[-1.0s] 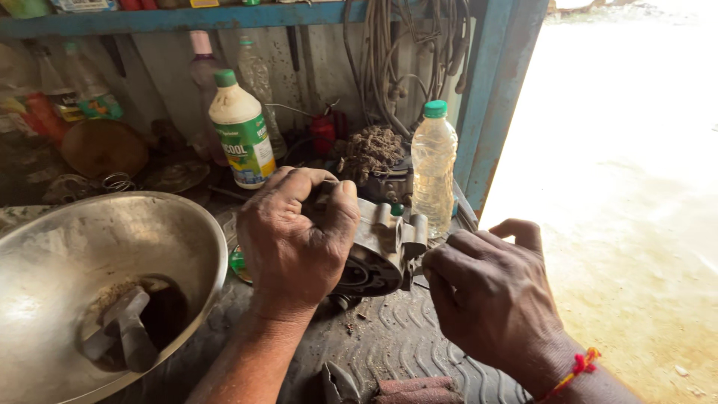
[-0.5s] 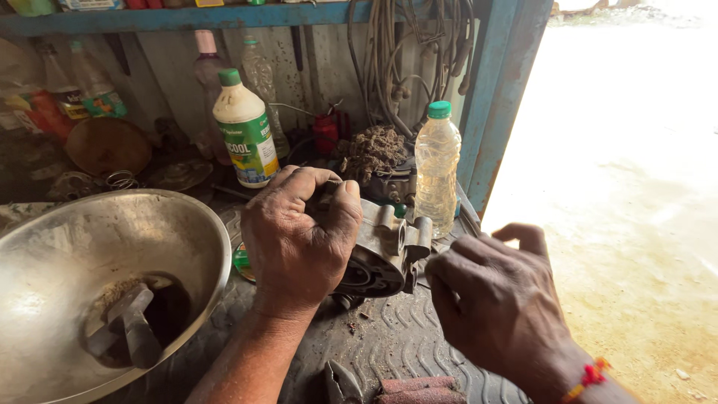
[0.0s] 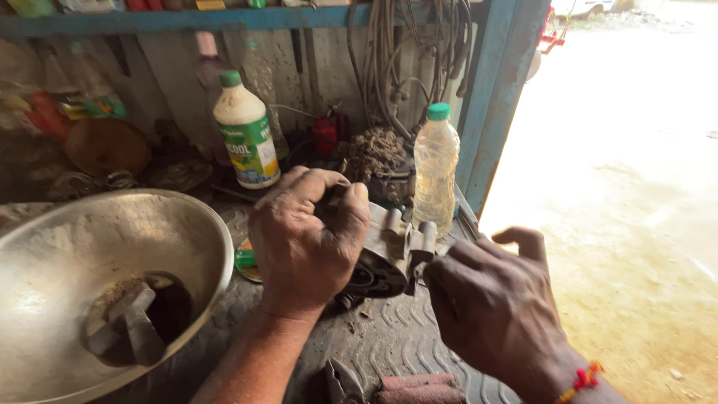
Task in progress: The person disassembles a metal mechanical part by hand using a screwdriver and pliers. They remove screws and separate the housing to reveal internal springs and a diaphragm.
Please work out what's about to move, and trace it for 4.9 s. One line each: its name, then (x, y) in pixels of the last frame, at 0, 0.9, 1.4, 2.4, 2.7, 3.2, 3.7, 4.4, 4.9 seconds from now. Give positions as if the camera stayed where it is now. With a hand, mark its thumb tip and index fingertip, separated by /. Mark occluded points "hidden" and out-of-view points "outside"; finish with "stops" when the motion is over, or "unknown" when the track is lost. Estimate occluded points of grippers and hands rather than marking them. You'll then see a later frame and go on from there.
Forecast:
grey metal pump housing: (379, 251) (371, 251) (336, 236) (346, 238) (334, 241) (325, 253) (335, 264) (339, 266) (349, 264)
flat metal scraper blade: hidden (424, 281) (431, 296) (416, 294) (416, 295) (383, 295) (386, 300) (391, 308) (397, 304)
left hand: (359, 189)/(348, 193) (338, 189)/(330, 195) (284, 178)/(286, 189) (299, 185)/(293, 201) (279, 186)/(284, 209) (270, 188)/(289, 197) (278, 197)/(297, 199) (284, 199)/(301, 206) (298, 200)/(306, 205)
right hand: (433, 280)/(433, 287) (434, 281)/(434, 284) (418, 263)/(418, 280) (406, 258)/(405, 266) (403, 263)/(399, 273) (393, 305)/(390, 299) (420, 299)/(420, 290) (406, 315)/(409, 312) (407, 310)/(414, 316)

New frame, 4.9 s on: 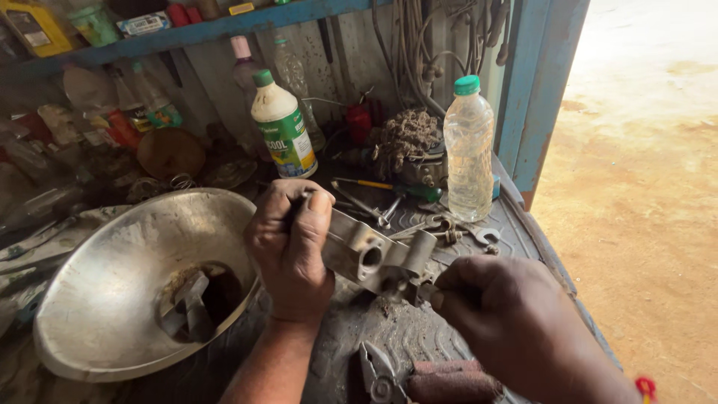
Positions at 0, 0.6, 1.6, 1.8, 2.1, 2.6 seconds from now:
grey metal pump housing: (370, 256) (390, 260) (381, 248) (389, 254) (386, 267) (372, 247)
flat metal scraper blade: (427, 293) (447, 288) (447, 273) (446, 273) stops
left hand: (317, 197)/(327, 201) (337, 200)/(338, 206) (322, 194)/(329, 202) (337, 197)/(336, 201) (330, 202)/(335, 203) (314, 196)/(322, 204)
right hand: (437, 300)/(446, 306) (448, 299)/(456, 299) (457, 289)/(463, 287) (450, 292)/(455, 295) (440, 296)/(447, 296) (456, 284)/(461, 282)

